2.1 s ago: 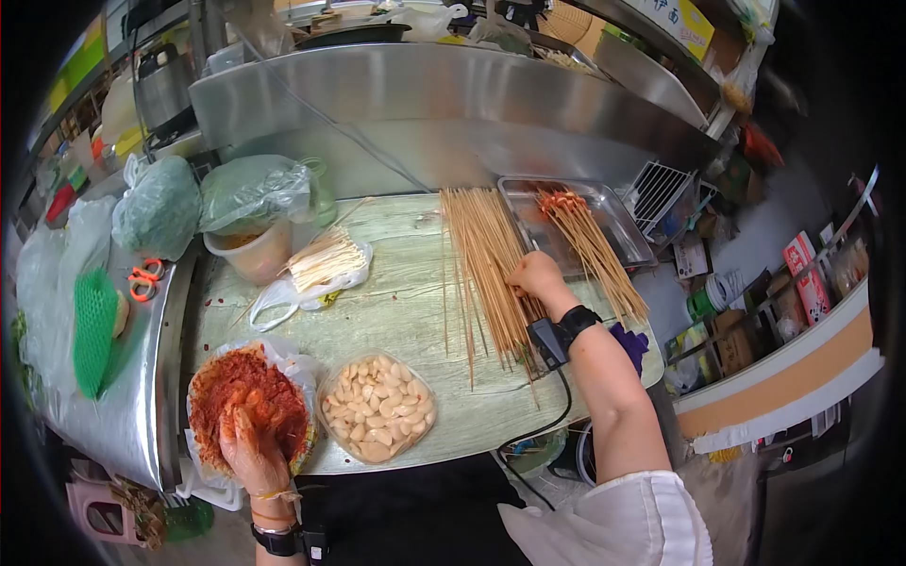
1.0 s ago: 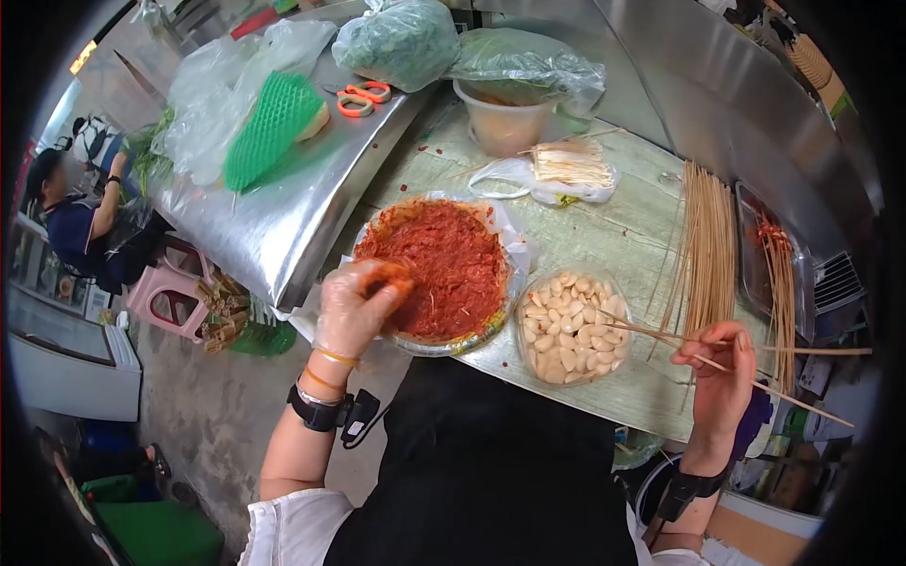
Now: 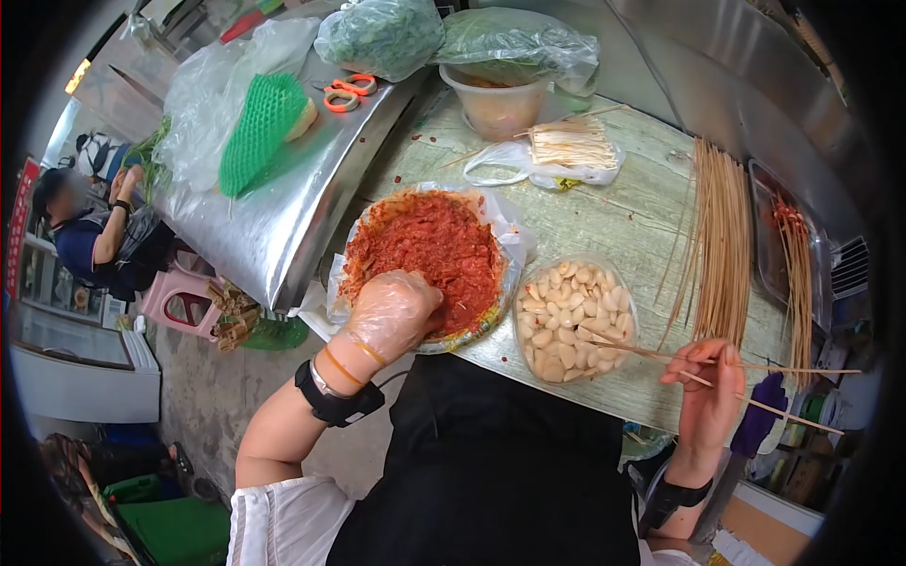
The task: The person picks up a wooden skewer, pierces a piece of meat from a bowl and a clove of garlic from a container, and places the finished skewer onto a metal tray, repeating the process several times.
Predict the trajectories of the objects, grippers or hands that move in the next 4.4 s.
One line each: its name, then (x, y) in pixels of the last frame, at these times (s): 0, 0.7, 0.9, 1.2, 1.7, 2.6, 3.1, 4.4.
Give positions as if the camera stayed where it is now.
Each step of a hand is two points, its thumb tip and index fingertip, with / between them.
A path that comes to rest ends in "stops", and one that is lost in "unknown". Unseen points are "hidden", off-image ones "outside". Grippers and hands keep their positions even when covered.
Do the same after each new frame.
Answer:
pair of wooden skewers: (719, 375) (725, 385) (726, 384) (740, 395) (722, 380) (665, 317) (638, 440) (642, 403)
piece of marinated meat: hidden (403, 276) (414, 279) (435, 280) (454, 277) (485, 308) (473, 307) (473, 292)
peeled garlic clove: hidden hidden hidden hidden hidden (501, 306) (473, 296) (466, 276)
left hand: (437, 320)/(426, 306) (406, 252)/(414, 251) (400, 249)/(412, 247) (427, 265)/(434, 260) (447, 267)/(455, 254) (451, 288)/(490, 277) (475, 312)/(485, 276) (442, 286)/(467, 260)
right hand: (732, 348)/(701, 358) (728, 352)/(695, 357) (727, 351)/(689, 353) (717, 345)/(683, 346) (661, 332)/(635, 343) (671, 286)/(636, 300) (572, 385)/(557, 369) (614, 366)/(583, 356)

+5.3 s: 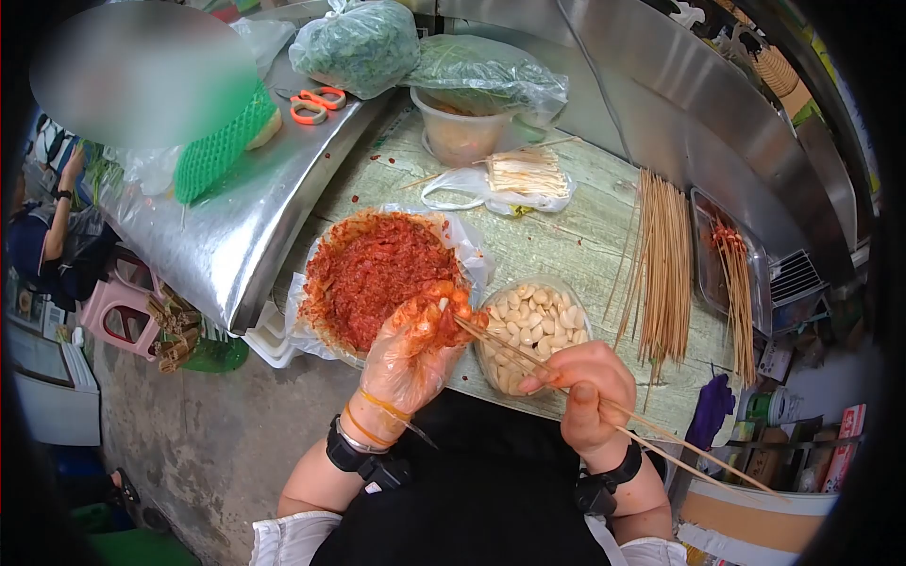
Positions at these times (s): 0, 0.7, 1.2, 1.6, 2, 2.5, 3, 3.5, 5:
pair of wooden skewers: (612, 410) (559, 445) (586, 352) (761, 296) hidden hidden hidden hidden hidden
pair of wooden skewers: hidden hidden hidden hidden hidden hidden (709, 258) (738, 356) (699, 387)
piece of marinated meat: (450, 320) (419, 296) (406, 282) (750, 220) hidden hidden hidden hidden hidden
peeled garlic clove: (443, 303) (416, 280) (400, 268) (749, 212) hidden hidden hidden hidden hidden
left hand: (423, 317)/(445, 287) (400, 296)/(407, 271) (390, 289)/(378, 253) (392, 286)/(389, 252) (401, 288)/(404, 267) (415, 298)/(420, 278) (410, 290)/(420, 271) (312, 275)/(312, 247) (381, 319)/(374, 316)
right hand: (579, 388)/(552, 380) (475, 370)/(476, 362) (574, 352)/(562, 340) (768, 309)/(763, 296) (743, 281)/(737, 273) (664, 284)/(673, 290) (696, 275)/(692, 281) (744, 332)/(731, 329) (702, 366)/(675, 367)

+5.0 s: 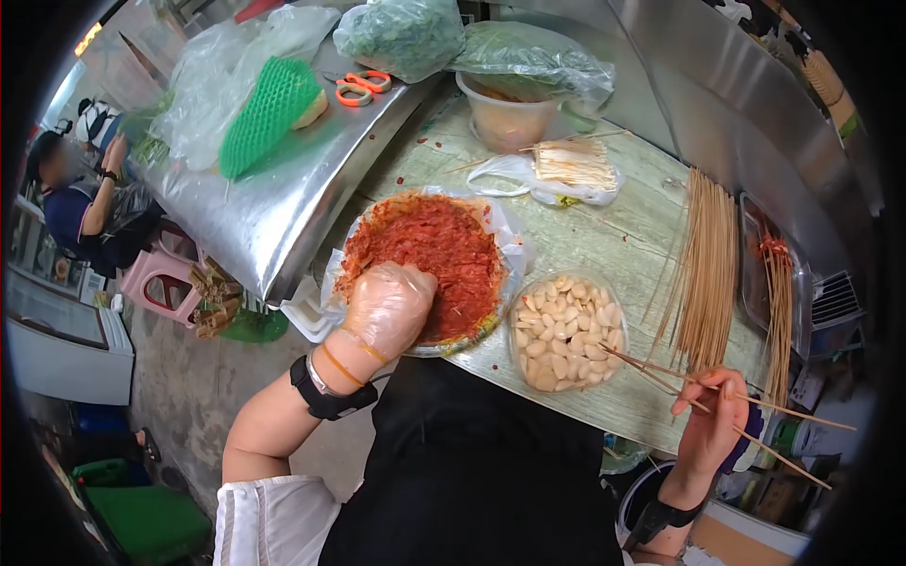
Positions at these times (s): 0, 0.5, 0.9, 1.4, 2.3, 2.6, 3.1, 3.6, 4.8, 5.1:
pair of wooden skewers: (728, 405) (725, 399) (723, 396) (751, 404) (705, 448) (709, 422) (725, 362) (671, 435) (622, 429) (608, 429)
piece of marinated meat: hidden (391, 274) (426, 277) (468, 270) (474, 282) (474, 287) (485, 292) (498, 317) (482, 294) (479, 290)
peeled garlic clove: hidden hidden hidden hidden hidden hidden (570, 312) (500, 304) (477, 278) (473, 274)
left hand: (416, 300)/(408, 297) (392, 248)/(402, 248) (420, 259)/(429, 250) (468, 275)/(474, 256) (462, 284)/(469, 272) (460, 289)/(469, 277) (483, 299)/(493, 277) (496, 322)/(504, 293) (463, 287)/(483, 267) (457, 282)/(479, 262)
right hand: (733, 383)/(707, 380) (725, 375)/(700, 372) (720, 364)/(695, 361) (723, 356)/(694, 358) (668, 377)/(656, 369) (677, 370)/(659, 365) (703, 328)/(666, 333) (602, 375)/(585, 369) (586, 382)/(570, 372) (576, 385)/(559, 372)

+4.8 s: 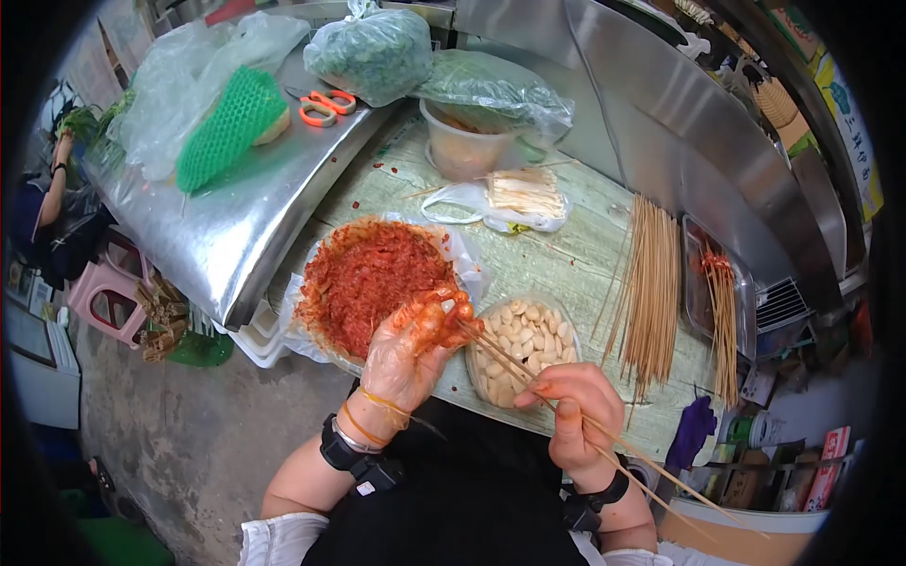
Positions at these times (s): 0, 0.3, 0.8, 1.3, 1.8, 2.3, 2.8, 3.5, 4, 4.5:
pair of wooden skewers: (595, 432) (582, 433) (543, 441) (547, 439) (533, 452) (660, 381) (732, 330) hidden hidden hidden
pair of wooden skewers: hidden hidden hidden hidden hidden hidden hidden hidden (709, 312) (703, 361)
piece of marinated meat: (453, 320) (450, 316) (437, 309) (428, 294) (414, 291) (548, 270) (729, 264) hidden hidden hidden
peeled garlic clove: (447, 304) (444, 300) (430, 292) (422, 281) (413, 281) (544, 264) hidden hidden hidden hidden
left hand: (431, 313)/(448, 293) (425, 308)/(445, 289) (412, 302)/(430, 286) (415, 301)/(415, 280) (396, 288)/(400, 271) (385, 289)/(377, 252) (388, 286)/(377, 256) (401, 300)/(404, 273) (300, 272)/(307, 240) (318, 283)/(319, 275)
right hand: (558, 394)/(542, 387) (550, 398)/(531, 388) (499, 403)/(493, 392) (490, 372)/(478, 360) (470, 375)/(458, 356) (650, 367)/(633, 354) (753, 310)/(746, 303) (660, 304)/(669, 313) (713, 298)/(707, 302) (726, 359)/(719, 346)

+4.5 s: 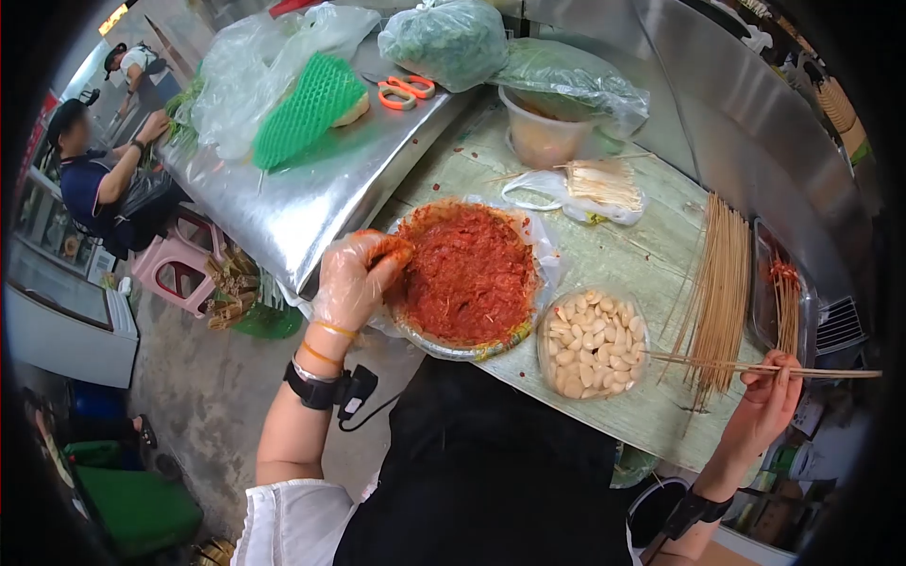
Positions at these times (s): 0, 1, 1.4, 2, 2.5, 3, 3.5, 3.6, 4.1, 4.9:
pair of wooden skewers: (764, 369) (733, 377) (732, 382) (735, 382) (734, 383) (734, 353) (720, 391) (726, 386) (768, 406) (737, 362)
piece of marinated meat: hidden hidden hidden hidden (460, 300) (478, 288) (492, 294) (511, 304) (520, 295) (529, 298)
left hand: (397, 258)/(398, 250) (446, 305)/(440, 298) (458, 310)/(456, 306) (448, 274)/(432, 263) (459, 303)/(455, 295) (474, 273)/(482, 269) (492, 279)/(495, 281) (502, 278)/(505, 282) (508, 288)/(509, 292) (511, 295)/(525, 282)
right hand: (785, 369)/(781, 355) (749, 378)/(740, 365) (747, 384)/(737, 371) (743, 383)/(732, 371) (740, 384)/(730, 372) (701, 355)/(698, 344) (635, 360)/(624, 363) (678, 353)/(661, 359) (731, 351)/(713, 356) (743, 332)/(718, 341)

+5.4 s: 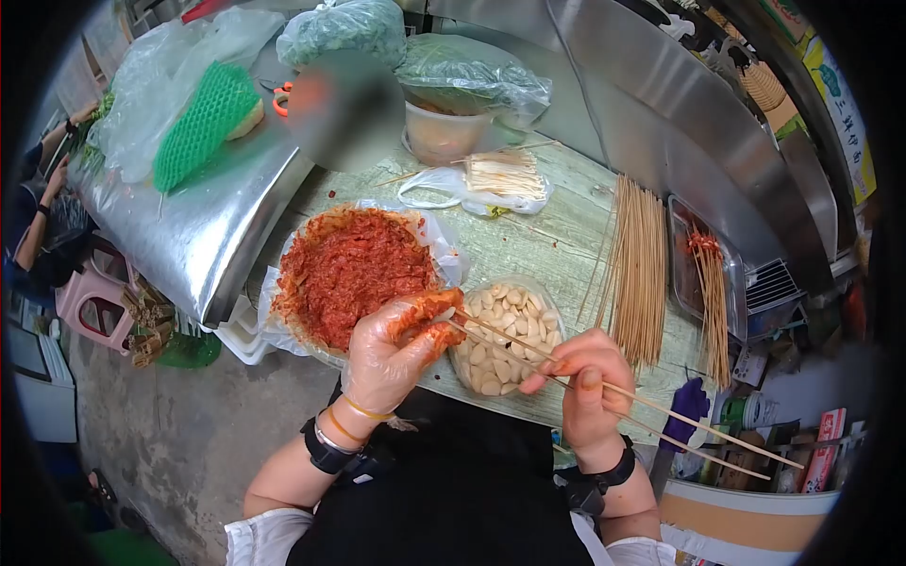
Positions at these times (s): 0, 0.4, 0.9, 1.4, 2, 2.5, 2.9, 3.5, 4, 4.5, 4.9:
pair of wooden skewers: (623, 403) (618, 396) (587, 412) (551, 418) (537, 429) (553, 430) (505, 406) (497, 418) (487, 428) (608, 364) (728, 314)
piece of marinated meat: (439, 320) (440, 309) (443, 312) (440, 310) (434, 304) (407, 287) (392, 288) (387, 286) (396, 293) (424, 269) (724, 245)
peeled garlic clove: (444, 314) (429, 289) (435, 292) (431, 290) (426, 282) (399, 274) (387, 274) (380, 270) (389, 278) (440, 266) hidden
left hand: (445, 329)/(448, 294) (415, 299)/(433, 279) (419, 306)/(436, 286) (411, 306)/(429, 286) (408, 299)/(422, 278) (392, 287)/(403, 272) (381, 287)/(392, 266) (373, 280)/(379, 263) (382, 289)/(389, 268) (360, 276)/(346, 236) (338, 289)/(330, 257)
right hand: (589, 376)/(560, 370) (601, 368)/(568, 364) (574, 398)/(548, 381) (527, 423)/(522, 399) (493, 404)/(493, 387) (470, 353)/(474, 311) (457, 346)/(446, 335) (425, 349)/(423, 344) (402, 336)/(405, 330) (584, 361)/(569, 345) (742, 297)/(736, 284)

